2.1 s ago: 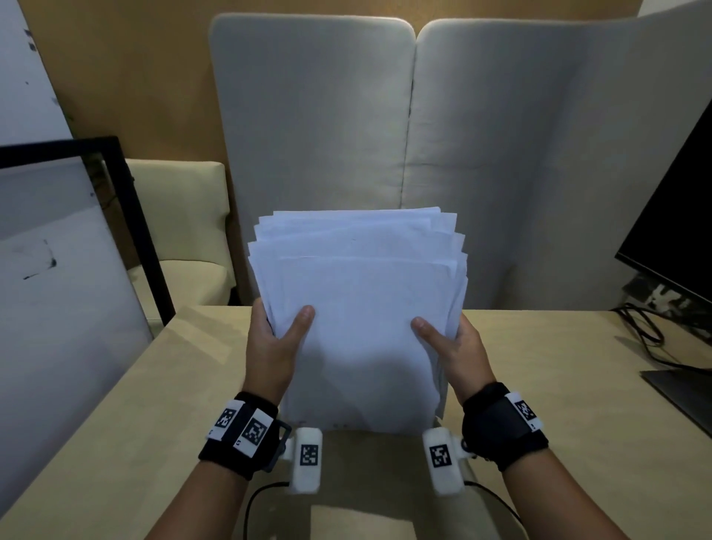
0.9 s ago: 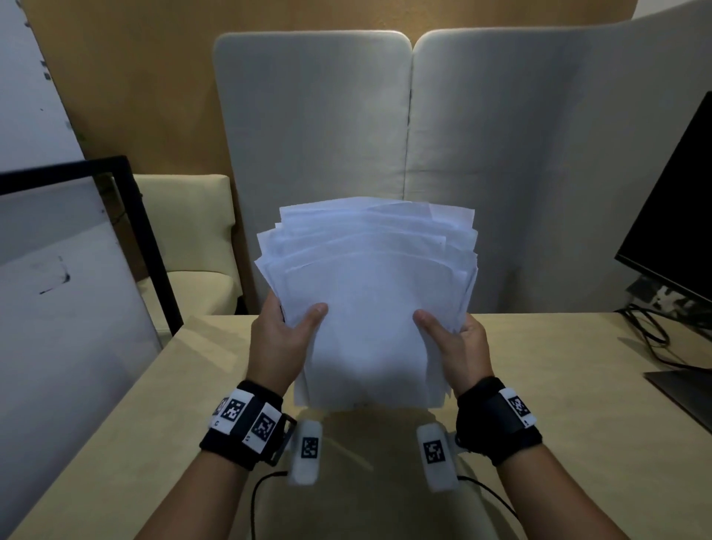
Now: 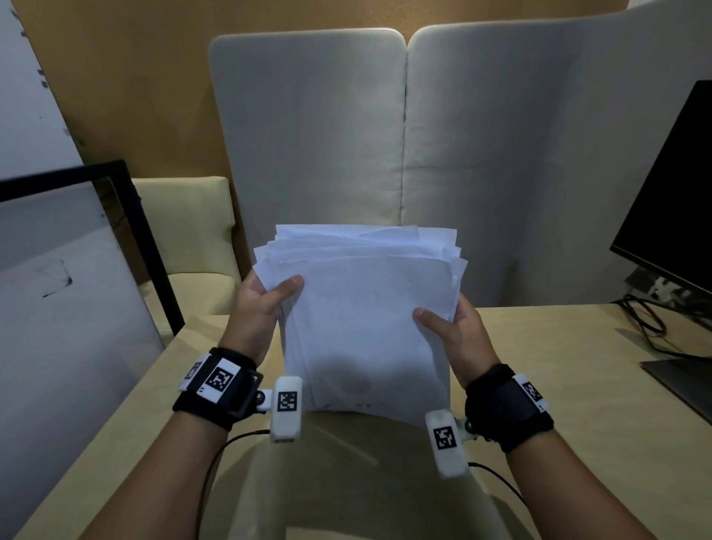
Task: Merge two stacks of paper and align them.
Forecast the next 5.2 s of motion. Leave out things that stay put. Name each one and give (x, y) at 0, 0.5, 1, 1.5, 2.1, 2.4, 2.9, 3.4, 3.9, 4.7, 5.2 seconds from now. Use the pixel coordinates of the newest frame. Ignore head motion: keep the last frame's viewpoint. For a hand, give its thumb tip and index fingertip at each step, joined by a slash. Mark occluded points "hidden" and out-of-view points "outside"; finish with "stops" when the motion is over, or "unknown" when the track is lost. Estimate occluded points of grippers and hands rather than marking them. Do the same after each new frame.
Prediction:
stack of white paper: (364, 323) (363, 320) (362, 325) (361, 322) (361, 327) (362, 331) (361, 333) (370, 327) (378, 364) (402, 290) (387, 322)
left hand: (300, 280)/(295, 255) (312, 278)/(299, 261) (319, 297)/(290, 278) (319, 314)/(306, 309) (308, 321)/(311, 313) (312, 317)/(308, 303) (319, 324)/(312, 304) (361, 294)/(320, 224) (375, 307)/(356, 306) (333, 320)/(330, 330) (329, 340)/(321, 328)
right hand: (418, 311)/(421, 288) (415, 298)/(413, 286) (408, 322)/(411, 308) (408, 342)/(410, 325) (415, 329)/(418, 317) (408, 329)/(412, 314) (408, 334)/(412, 323) (397, 302)/(405, 301) (371, 311)/(383, 306) (447, 326)/(454, 302) (423, 337)/(424, 323)

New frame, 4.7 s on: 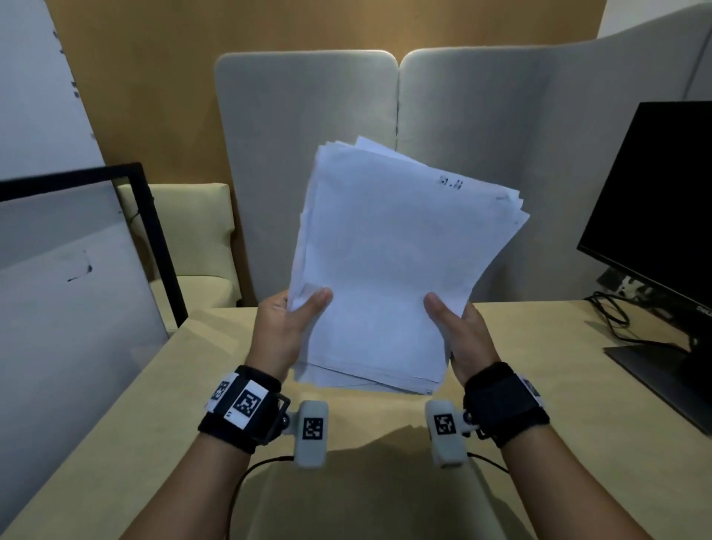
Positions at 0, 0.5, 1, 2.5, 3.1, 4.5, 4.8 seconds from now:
stack of white paper: (387, 269) (375, 300) (377, 286) (393, 261) (392, 296) (388, 309) (390, 307)
left hand: (329, 291)/(326, 302) (325, 315)/(318, 306) (334, 310)/(321, 300) (342, 314)/(341, 300) (347, 305)/(339, 290) (342, 296)/(333, 285) (343, 300)/(336, 291)
right hand: (424, 298)/(432, 283) (405, 311)/(407, 300) (409, 294)/(406, 285) (434, 289)/(426, 284) (422, 318)/(426, 306) (425, 310)/(435, 296) (431, 315)/(436, 302)

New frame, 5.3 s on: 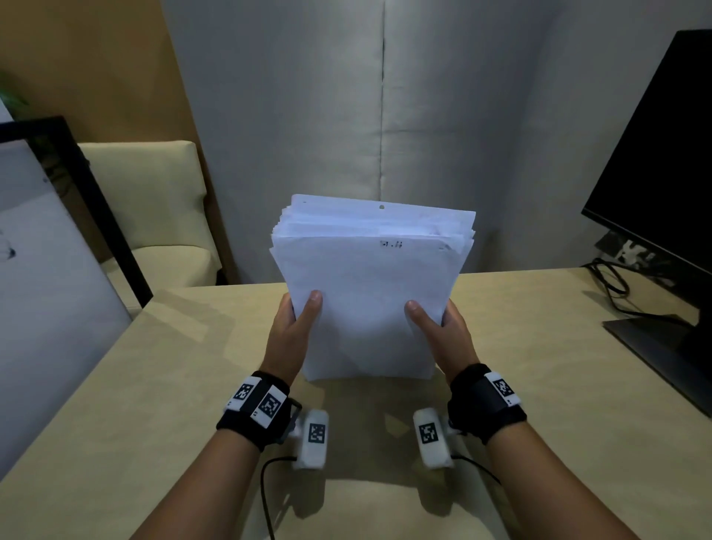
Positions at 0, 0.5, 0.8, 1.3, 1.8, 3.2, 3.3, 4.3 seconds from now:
left hand: (321, 291)/(317, 277) (308, 223)/(276, 212) (303, 207)/(300, 217) (325, 269)/(302, 251) (331, 272)/(320, 263) (309, 285)/(314, 285) (308, 284)/(313, 281) (324, 284)/(325, 278)
right hand: (408, 302)/(415, 286) (418, 251)/(449, 232) (435, 202)/(438, 209) (450, 246)/(440, 242) (418, 281)/(426, 271) (442, 324)/(440, 326) (442, 324)/(443, 329) (409, 300)/(427, 287)

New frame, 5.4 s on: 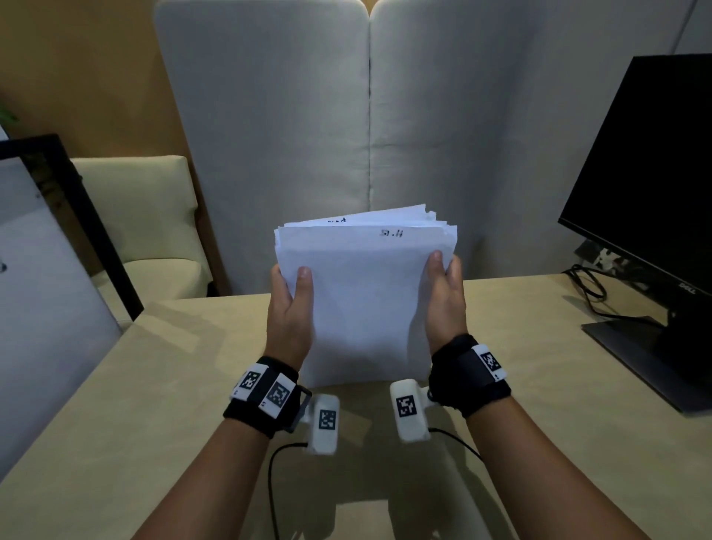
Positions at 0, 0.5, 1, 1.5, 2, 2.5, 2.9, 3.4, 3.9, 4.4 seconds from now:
stack of white paper: (366, 301) (366, 305) (366, 307) (367, 310) (366, 312) (362, 320) (366, 316) (377, 304) (370, 289) (365, 294)
left hand: (305, 270)/(303, 260) (305, 259)/(303, 247) (311, 275)/(285, 249) (307, 221)/(300, 235) (300, 228)/(300, 238) (292, 228)/(303, 241) (342, 300)/(321, 270) (331, 283)/(329, 271) (325, 266)/(324, 254) (324, 294)/(317, 271)
right hand: (435, 255)/(425, 253) (433, 259)/(426, 256) (420, 267)/(435, 257) (429, 224)/(433, 240) (430, 224)/(435, 236) (434, 227)/(427, 252) (464, 209)/(452, 243) (440, 269)/(425, 280) (409, 299)/(411, 281) (410, 293)/(409, 280)

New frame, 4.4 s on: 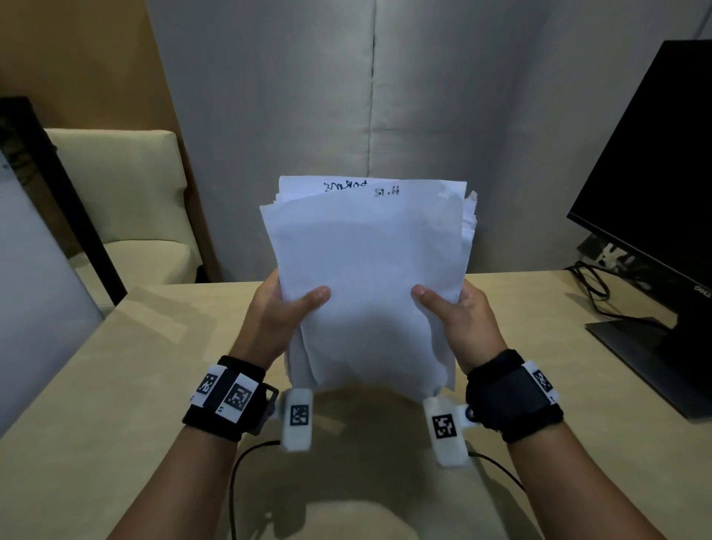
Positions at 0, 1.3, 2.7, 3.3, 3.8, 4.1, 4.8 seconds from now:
stack of white paper: (369, 287) (362, 266) (349, 294) (351, 301) stops
left hand: (325, 286)/(318, 261) (313, 298)/(305, 280) (294, 297)/(273, 283) (298, 300)/(278, 291) (282, 297)/(289, 289) (273, 295)/(292, 293) (279, 293)/(290, 299)
right hand: (419, 289)/(417, 274) (392, 311)/(391, 300) (395, 310)/(398, 288) (398, 311)/(403, 293) (417, 305)/(402, 291) (418, 297)/(398, 289) (424, 280)/(403, 290)

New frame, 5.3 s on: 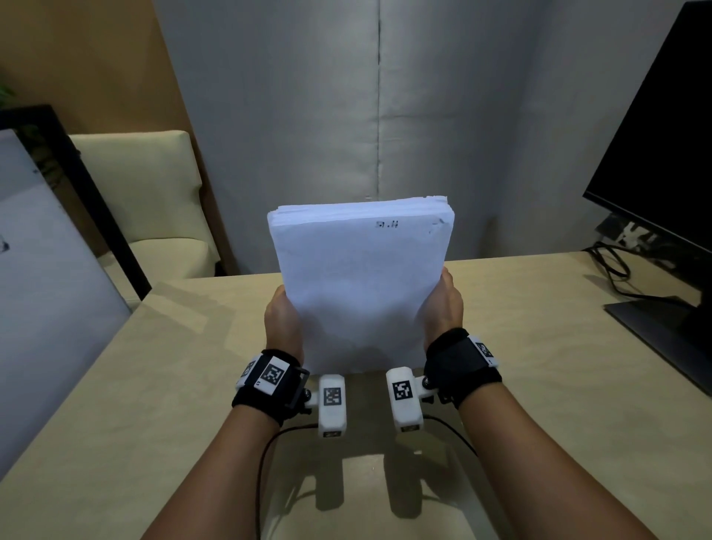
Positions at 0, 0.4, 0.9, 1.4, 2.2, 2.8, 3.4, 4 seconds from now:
stack of white paper: (362, 289) (361, 288) (364, 290) (364, 291) (360, 295) (287, 312) (225, 307) (221, 299)
left hand: (299, 287)/(305, 293) (297, 285)/(308, 290) (290, 264)/(302, 275) (280, 270)/(306, 278) (274, 263)/(304, 274) (216, 310)/(221, 294) (153, 317)/(147, 306) (151, 318)/(151, 309)
right hand: (433, 270)/(415, 279) (433, 270)/(417, 277) (433, 265)/(412, 274) (458, 267)/(408, 271) (398, 285)/(405, 274) (337, 294)/(332, 289) (284, 299)/(279, 285) (264, 308)/(265, 291)

